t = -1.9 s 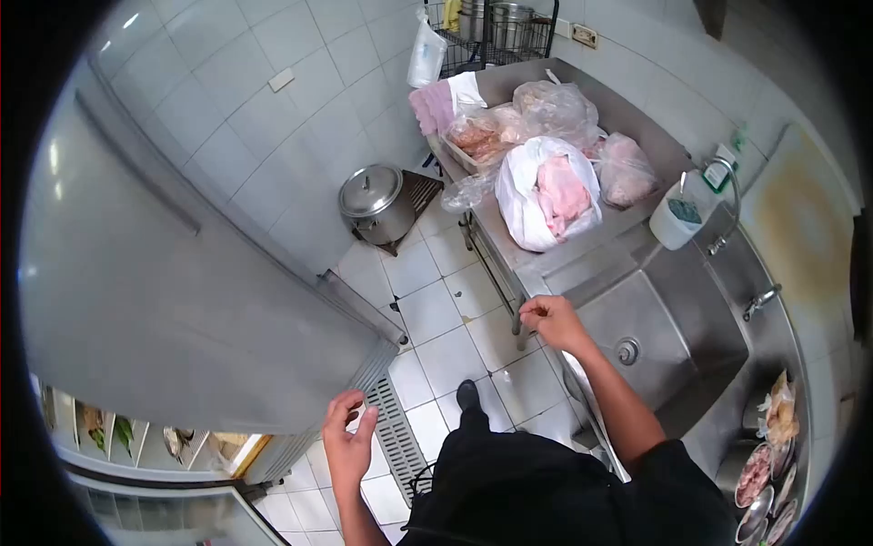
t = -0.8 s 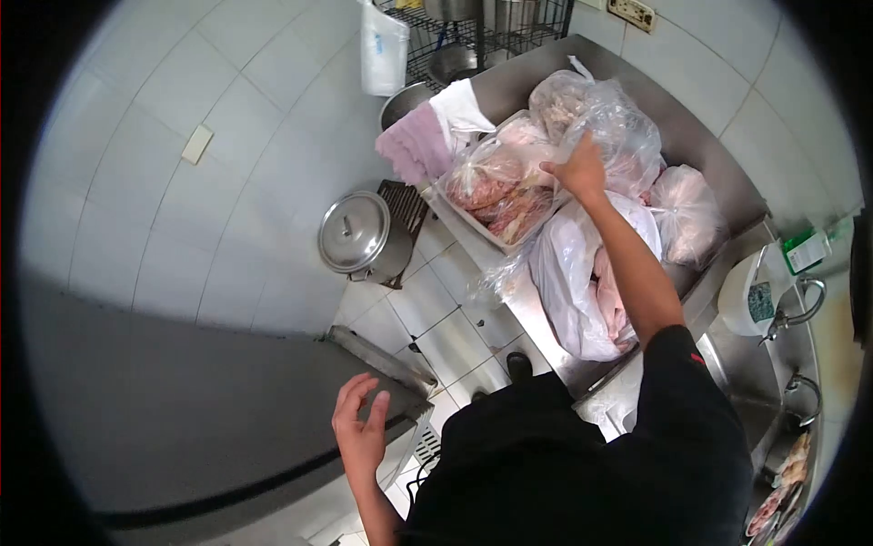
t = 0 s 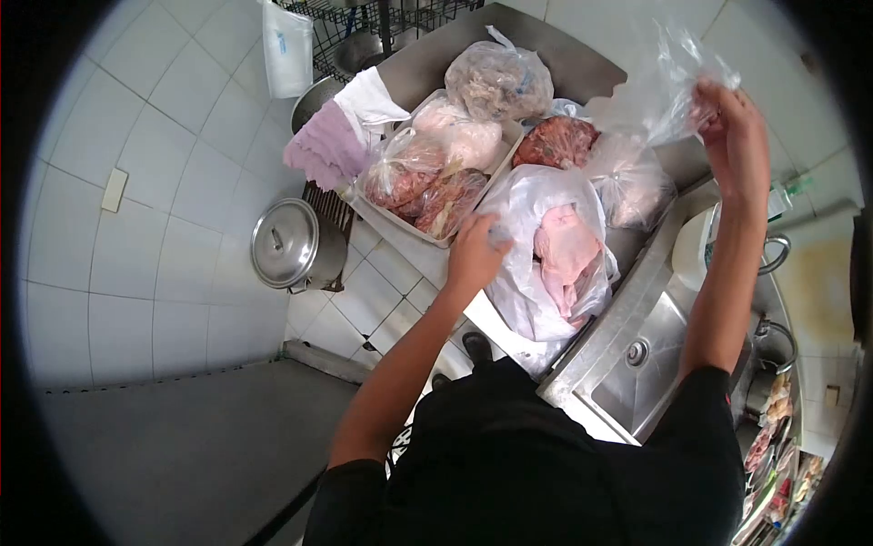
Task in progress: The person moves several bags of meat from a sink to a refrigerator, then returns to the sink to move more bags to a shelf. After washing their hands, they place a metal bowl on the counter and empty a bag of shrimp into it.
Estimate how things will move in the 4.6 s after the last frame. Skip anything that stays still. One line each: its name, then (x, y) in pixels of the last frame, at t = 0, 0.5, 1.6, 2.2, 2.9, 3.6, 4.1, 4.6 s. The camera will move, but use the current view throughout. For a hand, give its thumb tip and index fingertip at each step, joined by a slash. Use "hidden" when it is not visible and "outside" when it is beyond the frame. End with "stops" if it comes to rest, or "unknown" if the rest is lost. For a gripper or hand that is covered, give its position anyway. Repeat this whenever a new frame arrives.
large clear empty plastic bag: (664, 89) (444, 206) (412, 345) (411, 415) (384, 519) outside hidden hidden
small crumpled clear plastic bag: (499, 233) (395, 251) hidden hidden hidden hidden hidden hidden
left hand: (506, 242)/(493, 215) (428, 237)/(431, 235) (406, 468)/(392, 437) (414, 496)/(412, 474) outside outside outside (442, 515)/(439, 512)
right hand: (708, 84)/(699, 86) (433, 272)/(438, 234) (438, 442)/(421, 436) (427, 490)/(406, 464) outside outside outside (501, 465)/(500, 462)

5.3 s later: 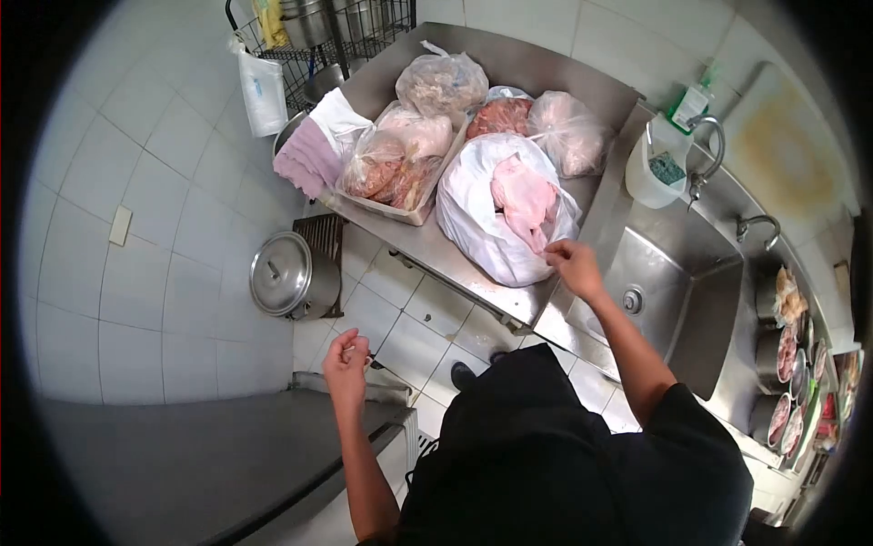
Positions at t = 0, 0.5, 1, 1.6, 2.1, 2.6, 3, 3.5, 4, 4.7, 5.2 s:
gray refrigerator door: (321, 521) (321, 521) outside outside outside stops
white plastic tray of meat: (398, 165) (398, 165) (398, 165) (398, 165) (398, 165) (398, 165) (398, 165) (399, 161) (376, 193) (376, 271) (420, 404)
knotted clear bag of red meat: (371, 167) (371, 167) (371, 167) (371, 167) (371, 167) (371, 167) (371, 167) (372, 169) (347, 208) (354, 297) (407, 432)
clear bag of pale pink meat: (419, 132) (419, 132) (419, 132) (419, 132) (419, 132) (419, 132) (419, 132) (415, 130) (392, 164) (380, 227) (405, 362)
right hand: (550, 258)/(548, 253) (484, 241)/(482, 240) (465, 328)/(463, 325) (477, 438)/(476, 434) (449, 440)/(446, 434) (401, 218)/(401, 214) (409, 201)/(409, 199) (446, 183)/(444, 179) (418, 151)/(418, 142) (386, 193)/(391, 192) (402, 327)/(403, 327)

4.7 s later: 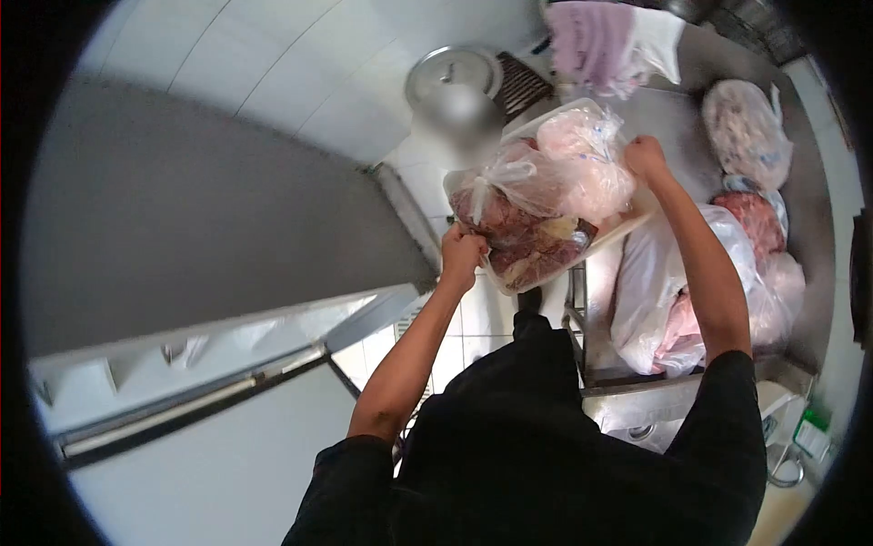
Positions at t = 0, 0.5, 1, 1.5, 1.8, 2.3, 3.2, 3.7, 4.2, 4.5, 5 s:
white plastic tray of meat: (546, 198) (455, 323) (381, 385) (360, 375) (362, 369) (358, 371) (370, 358) (363, 364) stops
knotted clear bag of red meat: (503, 195) (417, 329) (363, 397) (352, 390) (355, 381) (350, 378) (362, 369) (354, 374) (354, 375) (341, 387) (375, 370)
clear bag of pale pink meat: (589, 167) (478, 288) (374, 358) (346, 350) (347, 343) (337, 343) (351, 329) (362, 310) (338, 331) (343, 336) (343, 338)
left hand: (481, 243)/(477, 235) (405, 382)/(403, 371) (369, 434)/(367, 428) (368, 418)/(364, 413) (365, 410)/(365, 409) (368, 398)/(372, 398) (375, 392)/(378, 397) stops
right hand: (626, 150)/(629, 152) (511, 261)/(511, 260) (388, 324)/(390, 322) (345, 318)/(347, 315) (345, 315)/(340, 292) (327, 344)/(327, 316) (352, 307)/(350, 297) (368, 310)/(370, 289) (332, 337)/(336, 318) (337, 390)/(327, 376) (367, 369)/(360, 368)

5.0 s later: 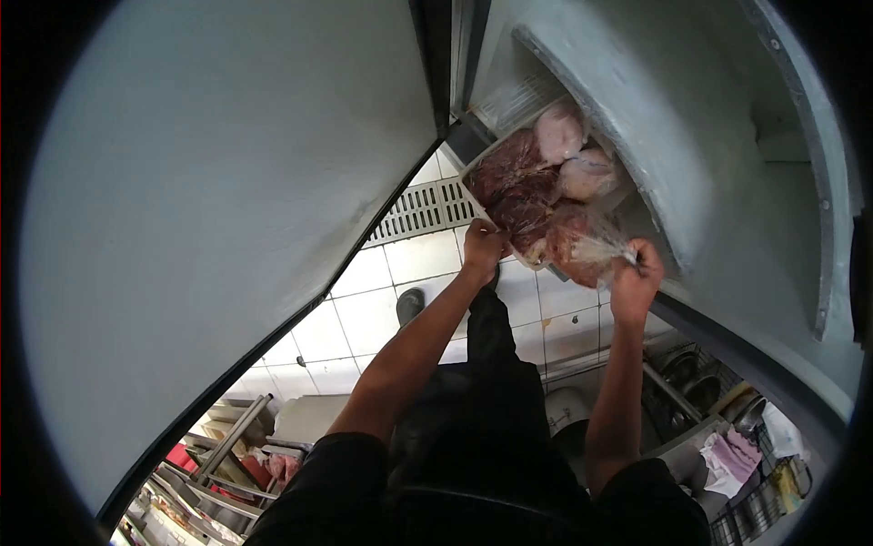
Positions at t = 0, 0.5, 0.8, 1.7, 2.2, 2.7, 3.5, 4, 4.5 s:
white plastic tray of meat: (542, 187) (545, 185) (543, 182) (567, 133) (552, 99) hidden hidden hidden (576, 70)
knotted clear bag of red meat: (584, 244) (557, 236) (551, 229) (585, 160) hidden hidden hidden hidden hidden
left hand: (509, 232)/(497, 230) (508, 232)/(498, 231) (503, 229)/(497, 224) (528, 115)/(528, 109) (557, 88)/(554, 81) (479, 269)/(478, 251) (312, 240)/(310, 229) (316, 240)/(311, 215) (281, 245)/(284, 186)
right hand: (615, 256)/(621, 251) (591, 254)/(591, 242) (600, 238)/(607, 231) (651, 140)/(643, 132) (623, 131)/(618, 121) (724, 124)/(725, 128) (731, 107)/(737, 117) (692, 76)/(706, 82) unknown

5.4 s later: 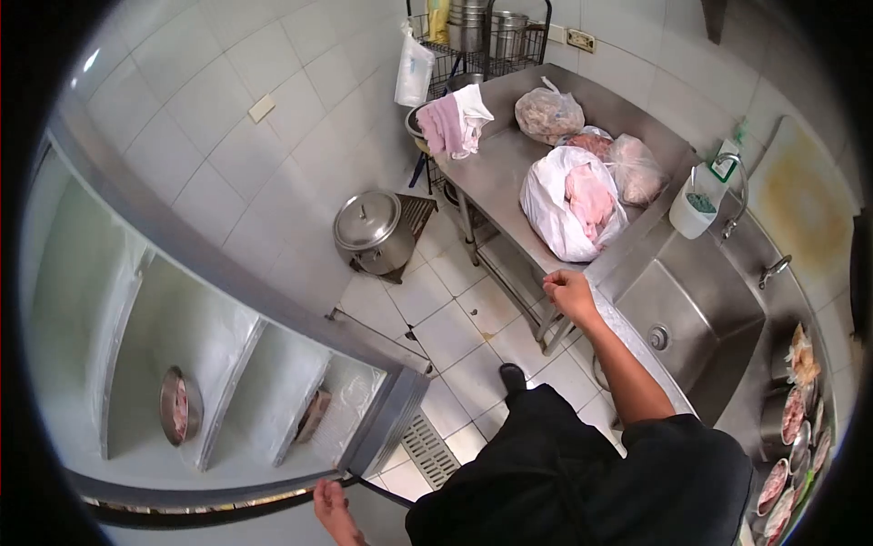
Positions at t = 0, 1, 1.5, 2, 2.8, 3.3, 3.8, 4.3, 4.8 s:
large clear bag of grayish-brown meat: (548, 115) (548, 115) (551, 117) (549, 118) (491, 180) (458, 290) (421, 398) (415, 449) hidden
left hand: (336, 486)/(324, 479) (547, 119)/(538, 113) (565, 95)/(562, 94) (552, 92)/(552, 89) (479, 148)/(481, 144) (435, 261)/(435, 252) (392, 388)/(387, 381) (389, 434)/(383, 428) (385, 416)/(365, 408)
right hand: (548, 285)/(547, 283) (599, 221)/(601, 214) (591, 218)/(600, 212) (591, 217)/(602, 212) (600, 218)/(605, 216) (573, 225)/(574, 221) (450, 369)/(436, 401) (437, 423)/(428, 450) (341, 360)/(337, 370)

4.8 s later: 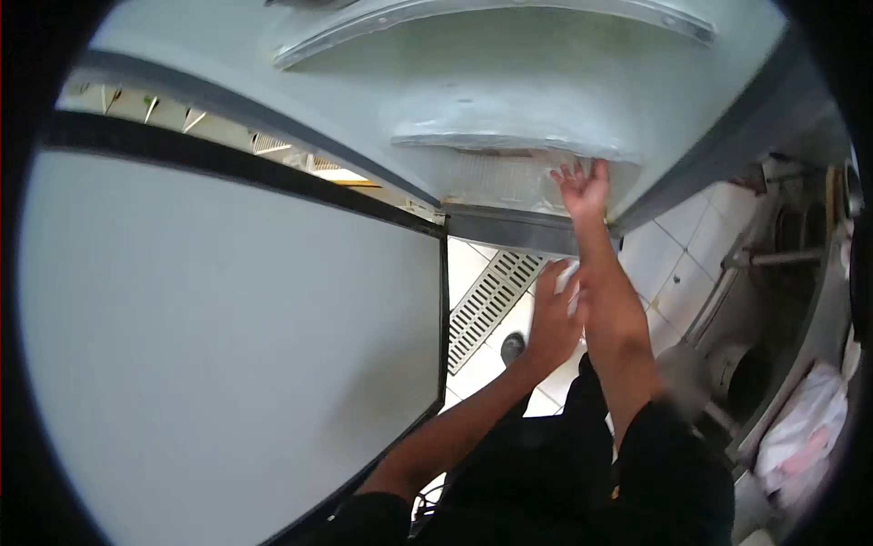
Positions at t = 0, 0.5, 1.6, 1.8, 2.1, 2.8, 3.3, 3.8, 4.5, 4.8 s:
left hand: (577, 299)/(580, 267) (533, 342)/(536, 312) (797, 470)/(808, 463) (800, 453)/(810, 444) (809, 429)/(812, 422) (820, 415)/(819, 416) unknown
right hand: (607, 167)/(583, 161) (668, 353)/(655, 342) (785, 487)/(790, 490) (783, 482)/(790, 487) (784, 483)/(779, 486) unknown

